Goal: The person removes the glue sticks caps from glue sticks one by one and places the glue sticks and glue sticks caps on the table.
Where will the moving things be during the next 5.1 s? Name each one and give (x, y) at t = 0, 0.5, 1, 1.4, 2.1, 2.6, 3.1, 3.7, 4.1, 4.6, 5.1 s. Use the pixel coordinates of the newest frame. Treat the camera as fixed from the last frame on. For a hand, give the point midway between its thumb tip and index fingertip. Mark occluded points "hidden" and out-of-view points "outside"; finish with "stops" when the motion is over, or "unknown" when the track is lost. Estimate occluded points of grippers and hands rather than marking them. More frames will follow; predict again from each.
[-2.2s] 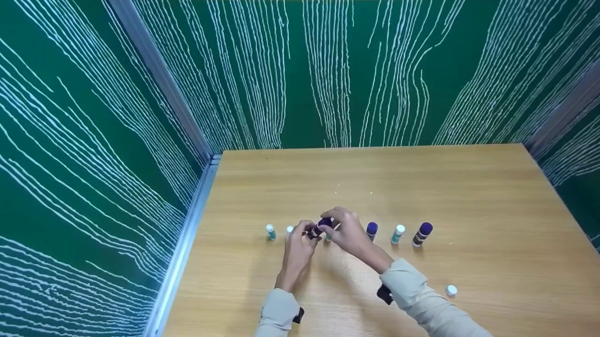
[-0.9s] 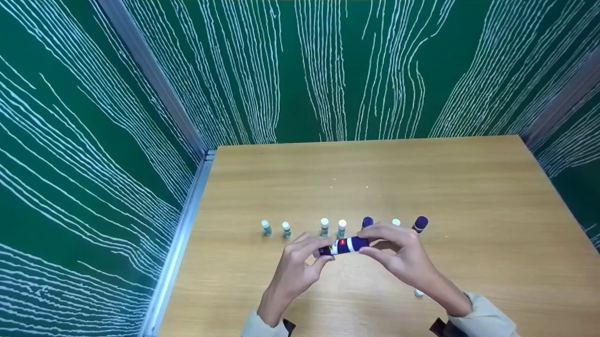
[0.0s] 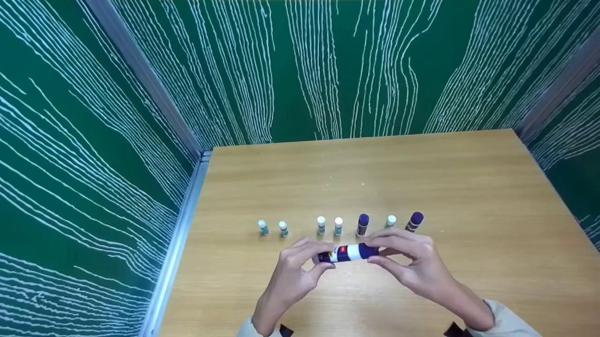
large purple glue stick: (339, 254) (333, 250) (322, 243) (316, 238) (307, 230) (304, 228) stops
purple glue stick cap: (369, 250) (374, 250) (385, 251) (391, 253) (402, 260) (399, 272) (395, 278) (393, 287) (394, 290) stops
left hand: (347, 255) (343, 251) (334, 243) (328, 237) (320, 230) (320, 227) (319, 225) (316, 226) stops
right hand: (379, 251) (386, 252) (395, 251) (400, 253) (408, 259) (405, 272) (403, 277) (401, 288) (403, 291) (404, 289) (406, 275)

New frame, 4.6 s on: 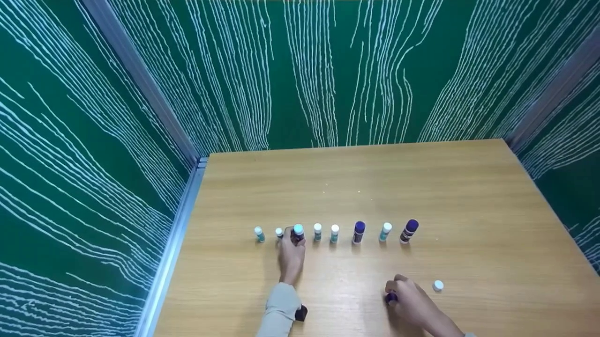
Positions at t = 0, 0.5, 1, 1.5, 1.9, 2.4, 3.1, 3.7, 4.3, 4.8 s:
left hand: (312, 232) (311, 235) (313, 246) (321, 247) (326, 244) (329, 240) (330, 237) stops
right hand: (400, 297) (402, 282) (400, 268) (389, 256) (372, 247) (356, 236) (337, 225) (328, 226) stops

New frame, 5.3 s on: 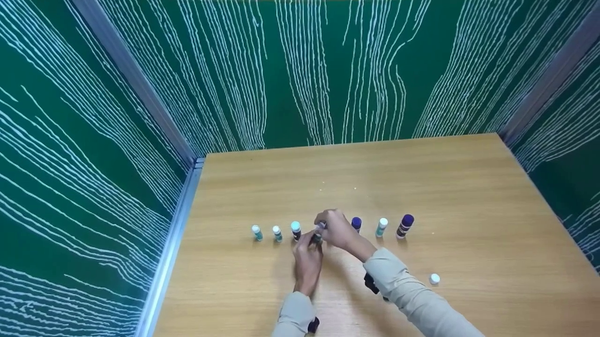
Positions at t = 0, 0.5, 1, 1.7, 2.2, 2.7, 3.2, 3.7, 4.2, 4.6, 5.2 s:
white glue stick cap: (322, 227) (322, 227) (324, 227) (333, 233) (350, 231) (372, 233) (397, 242) (413, 255) (423, 269) (422, 275) (423, 278)
right hand: (329, 224) (329, 225) (333, 224) (343, 232) (358, 232) (382, 234) (406, 241) (423, 251) (432, 265) (432, 271) (432, 277)

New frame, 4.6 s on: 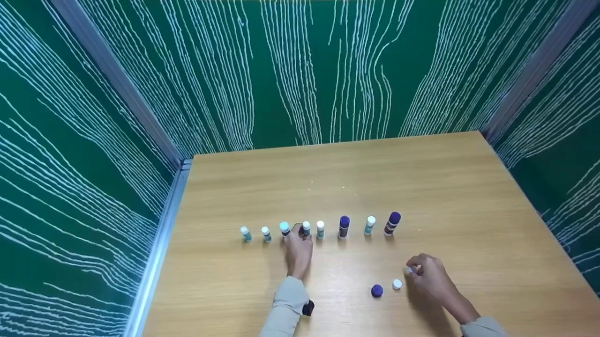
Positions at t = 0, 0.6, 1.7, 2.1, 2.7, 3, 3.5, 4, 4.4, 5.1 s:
white glue stick cap: (321, 225) (321, 225) (321, 225) (321, 225) (321, 225) (321, 225) (321, 224) (323, 228) (325, 227) (330, 234)
left hand: (320, 229) (319, 230) (325, 243) (328, 241) (332, 236) (333, 233) (333, 231) (334, 232) (332, 232) (332, 239)
right hand: (420, 267) (420, 272) (413, 259) (396, 244) (364, 230) (349, 226) (331, 223) (333, 227) (334, 226) (338, 233)

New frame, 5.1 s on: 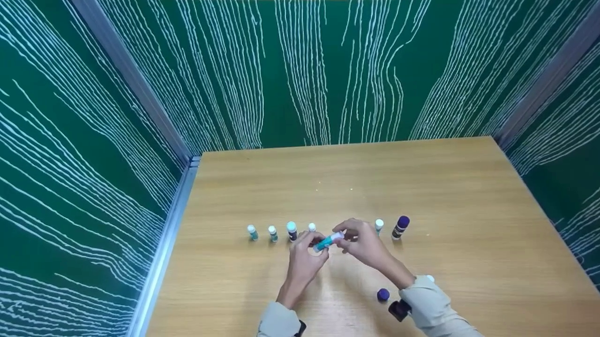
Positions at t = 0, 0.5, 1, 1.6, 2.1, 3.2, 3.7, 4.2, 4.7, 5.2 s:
small teal glue stick: (324, 243) (325, 250) (327, 266) (328, 267) (325, 262) (328, 240) (331, 233) stops
white glue stick cap: (337, 236) (342, 243) (347, 261) (366, 257) (383, 254) (398, 259) (397, 264) (395, 270) (391, 273) (390, 275)
left hand: (339, 241) (340, 249) (341, 265) (338, 267) (336, 262) (340, 242) (343, 236) stops
right hand: (346, 235) (353, 241) (359, 260) (378, 258) (396, 256) (408, 259) (406, 263) (403, 268) (400, 270) (397, 272)

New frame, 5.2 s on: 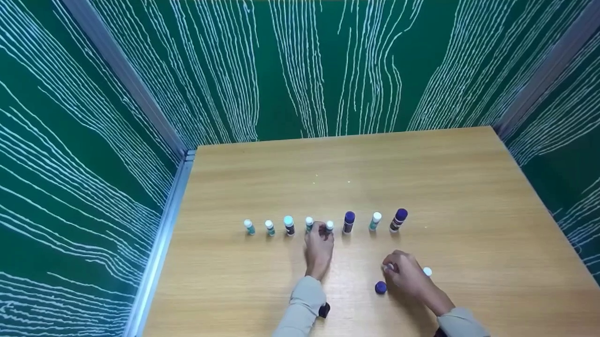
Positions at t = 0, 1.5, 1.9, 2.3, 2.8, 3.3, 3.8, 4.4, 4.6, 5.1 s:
left hand: (342, 229) (349, 236) (354, 235) (358, 234) (360, 232) (361, 228) (363, 224) (366, 226) (366, 225) (364, 230)
right hand: (395, 265) (410, 251) (404, 242) (396, 235) (382, 225) (367, 214) (360, 216) (362, 215) (366, 214) (370, 222)

